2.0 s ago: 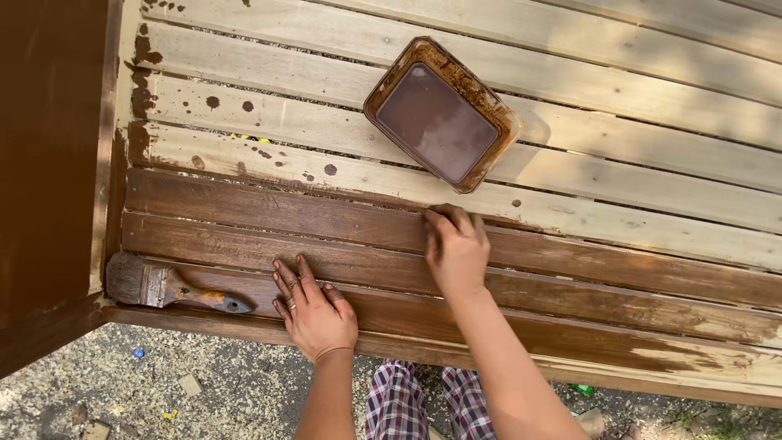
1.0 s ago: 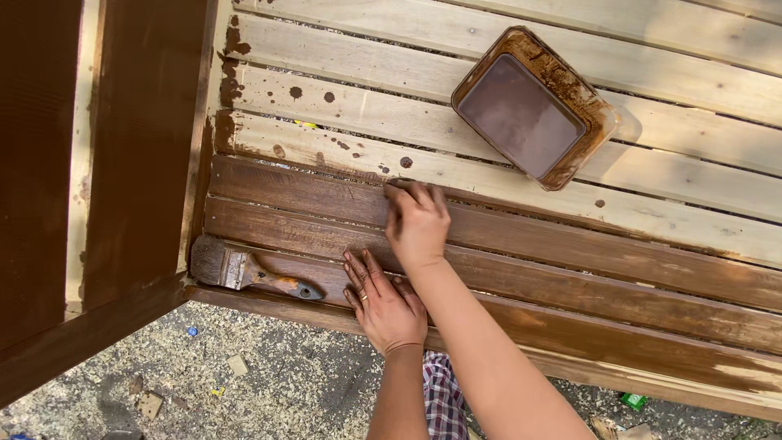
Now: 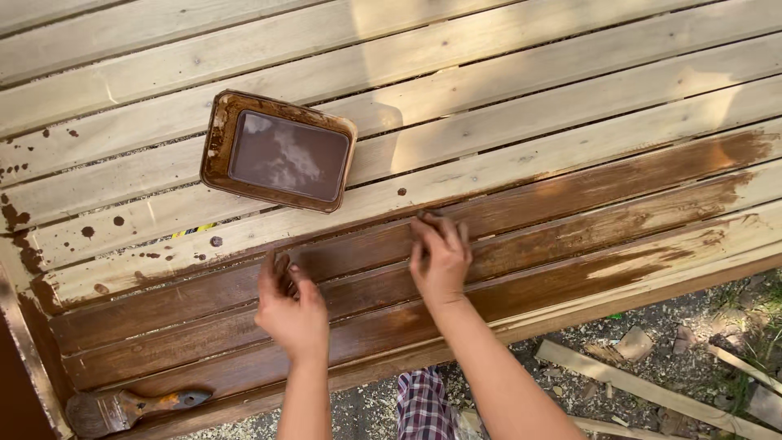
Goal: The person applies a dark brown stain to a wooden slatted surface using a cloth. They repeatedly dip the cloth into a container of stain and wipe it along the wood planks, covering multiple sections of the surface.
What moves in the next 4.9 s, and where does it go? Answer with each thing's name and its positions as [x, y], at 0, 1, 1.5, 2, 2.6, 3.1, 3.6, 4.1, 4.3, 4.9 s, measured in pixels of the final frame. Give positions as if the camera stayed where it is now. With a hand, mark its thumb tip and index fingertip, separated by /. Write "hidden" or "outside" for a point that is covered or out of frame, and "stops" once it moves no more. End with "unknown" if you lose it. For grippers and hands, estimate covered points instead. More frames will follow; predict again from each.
plastic stain container: [279, 152] [393, 143] [572, 124] [707, 127] [780, 119] outside stops
dark stain-soaked cloth: [425, 221] [399, 288] [663, 240] [656, 243] [493, 302] [677, 257] [605, 290] [676, 264] [706, 237] [736, 170]
left hand: [294, 271]/[271, 250] [360, 205]/[336, 196] [484, 186]/[460, 174] [570, 190]/[552, 172] [584, 176]/[562, 174] [552, 223]/[548, 152] [549, 227]/[547, 162] [556, 229]/[550, 165] [554, 228]/[553, 166] [558, 221]/[563, 133]
right hand: [424, 242]/[418, 226] [402, 309]/[397, 300] [658, 250]/[659, 239] [655, 260]/[653, 243] [477, 323]/[472, 308] [677, 266]/[667, 250] [607, 304]/[593, 298] [645, 305]/[642, 285] [689, 264]/[700, 253] [707, 189]/[745, 154]

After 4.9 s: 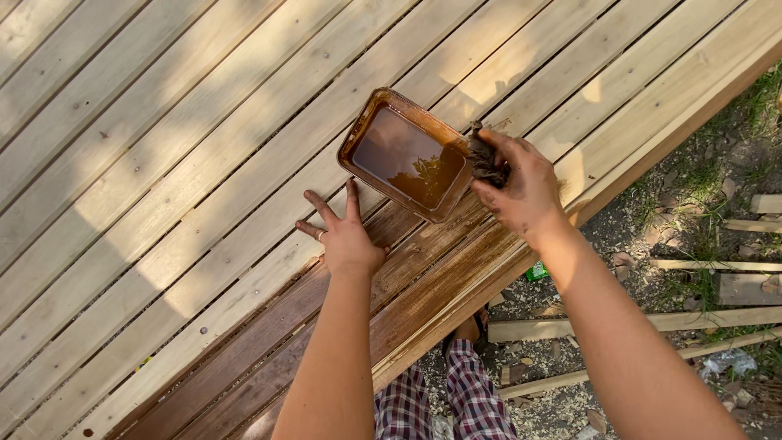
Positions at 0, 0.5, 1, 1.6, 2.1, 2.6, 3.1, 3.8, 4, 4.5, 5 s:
plastic stain container: [407, 154] [407, 154] [407, 154] [407, 154] [407, 154] [407, 154] [407, 154] [444, 139] [499, 84] outside outside
dark stain-soaked cloth: [486, 159] [424, 169] [485, 233] [555, 186] [518, 236] [400, 321] [580, 185] [607, 132] [638, 107] [761, 5] [608, 127]
left hand: [385, 255]/[348, 179] [387, 251]/[349, 175] [383, 251]/[343, 174] [384, 249]/[343, 171] [383, 249]/[344, 171] [393, 248]/[353, 173] [388, 248]/[343, 190] [401, 207]/[378, 195] [440, 169]/[416, 156] [549, 63]/[520, 43] outside
right hand: [472, 185]/[486, 142] [442, 179]/[424, 159] [498, 244]/[484, 228] [568, 204]/[557, 179] [537, 240]/[521, 226] [388, 349]/[391, 335] [585, 191]/[584, 175] [606, 147]/[612, 131] [632, 117]/[641, 104] [761, 14]/[768, 3] [605, 148]/[611, 128]

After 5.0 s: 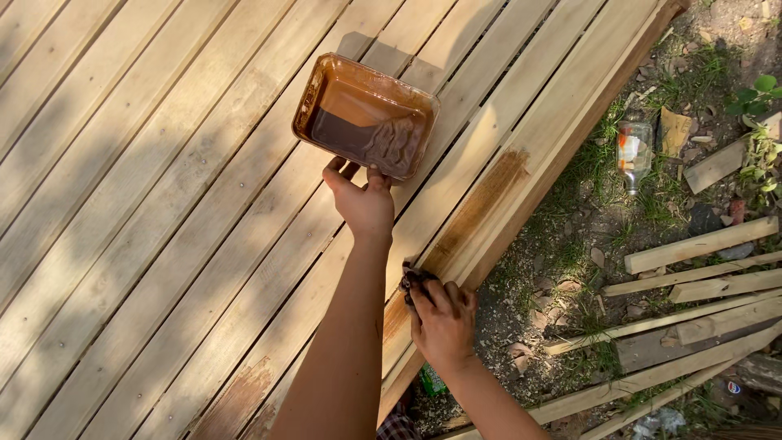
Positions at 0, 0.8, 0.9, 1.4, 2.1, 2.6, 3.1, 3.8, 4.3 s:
plastic stain container: [365, 119] [373, 95] stops
dark stain-soaked cloth: [415, 281] [549, 110] [564, 93] [604, 32] [549, 120] [628, 35] [545, 144] [364, 101] [379, 104]
left hand: [372, 166]/[348, 155] [499, 128]/[499, 90] [500, 134]/[500, 96] [487, 154]/[488, 117] [480, 155]/[482, 116] [484, 150]/[487, 108] [485, 146]/[485, 110] [461, 140]/[466, 99] [467, 142]/[464, 106]
right hand: [417, 303]/[418, 283] [558, 125]/[556, 113] [575, 104]/[570, 95] [611, 48]/[612, 30] [558, 139]/[556, 120] [616, 72]/[623, 65] [535, 180]/[542, 173] [381, 140]/[374, 130] [394, 125]/[388, 103]

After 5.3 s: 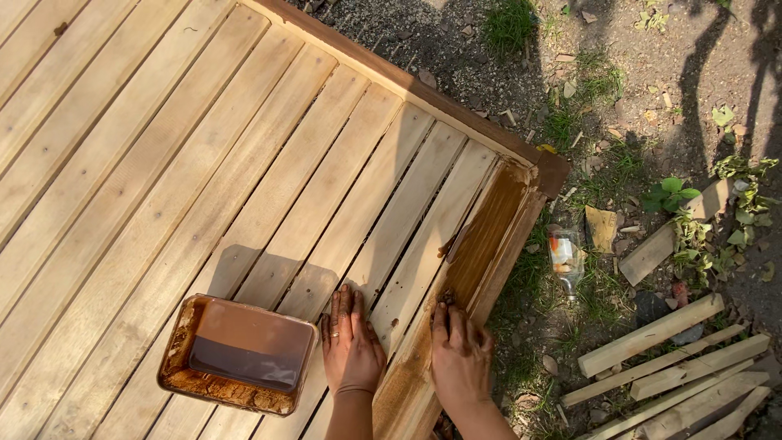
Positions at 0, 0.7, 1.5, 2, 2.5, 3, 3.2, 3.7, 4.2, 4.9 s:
dark stain-soaked cloth: [447, 301] [507, 166] [448, 330] [503, 164] [393, 360] [481, 217] [456, 253] outside outside outside
left hand: [364, 327]/[355, 290] [361, 330]/[350, 296] [368, 331]/[357, 293] [368, 328]/[356, 291] [364, 325]/[354, 289] [363, 309]/[355, 276] [369, 296]/[361, 259] outside outside outside
right hand: [442, 345]/[445, 306] [514, 190]/[507, 170] [439, 379]/[444, 356] [508, 180]/[501, 160] [406, 391]/[403, 384] [499, 230]/[485, 210] [475, 272]/[460, 256] outside outside outside

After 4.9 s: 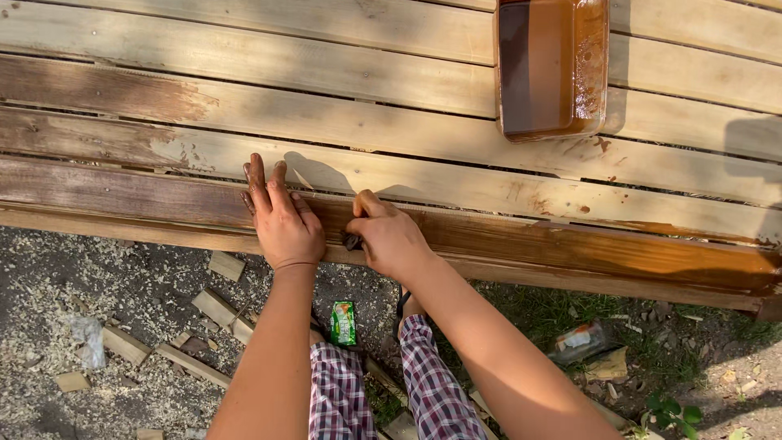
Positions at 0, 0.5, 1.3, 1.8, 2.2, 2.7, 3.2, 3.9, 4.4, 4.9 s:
dark stain-soaked cloth: [352, 238] [603, 268] [553, 222] [427, 224] [512, 229] [404, 203] [107, 147] [372, 196] [88, 170] [297, 184]
left hand: [292, 194]/[279, 161] [292, 196]/[287, 161] [288, 197]/[282, 166] [301, 210]/[294, 179] [320, 208]/[310, 167] [246, 223]/[220, 185] [49, 246]/outside [139, 214]/[77, 199] [125, 261]/[67, 261] [133, 236]/[81, 235]
right hand: [372, 241]/[356, 230] [624, 278]/[606, 263] [571, 236]/[559, 211] [445, 235]/[435, 219] [527, 248]/[520, 224] [412, 221]/[404, 198] [124, 158]/[99, 141] [404, 216]/[367, 211] [110, 159]/[41, 163] [323, 185]/[277, 183]

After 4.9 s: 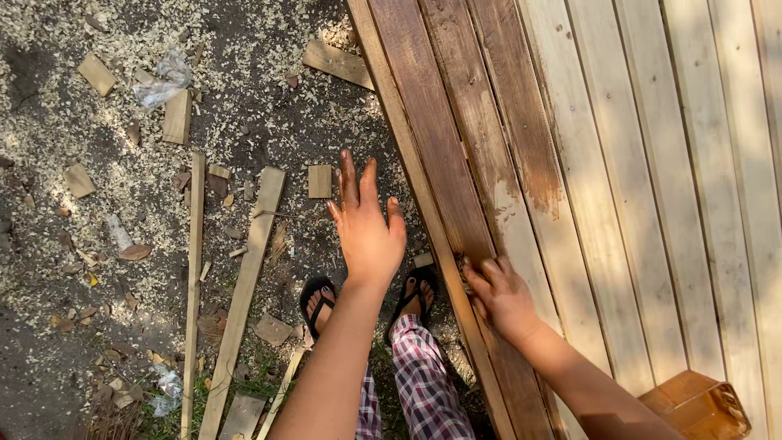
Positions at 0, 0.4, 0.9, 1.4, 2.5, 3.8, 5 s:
dark stain-soaked cloth: [470, 279] [494, 332] [520, 368] [423, 115] outside [423, 104] [421, 133]
left hand: [390, 201]/[369, 159] [376, 203]/[361, 168] [350, 205]/[334, 170] [393, 133]/[385, 116] [399, 130]/[389, 111] [366, 52]/[354, 18] [361, 56]/[355, 34]
right hand: [478, 297]/[466, 266] [498, 347]/[488, 318] [534, 379]/[529, 371] [421, 115]/[418, 90] [389, 0]/outside [428, 110]/[413, 83] [432, 141]/[412, 120]

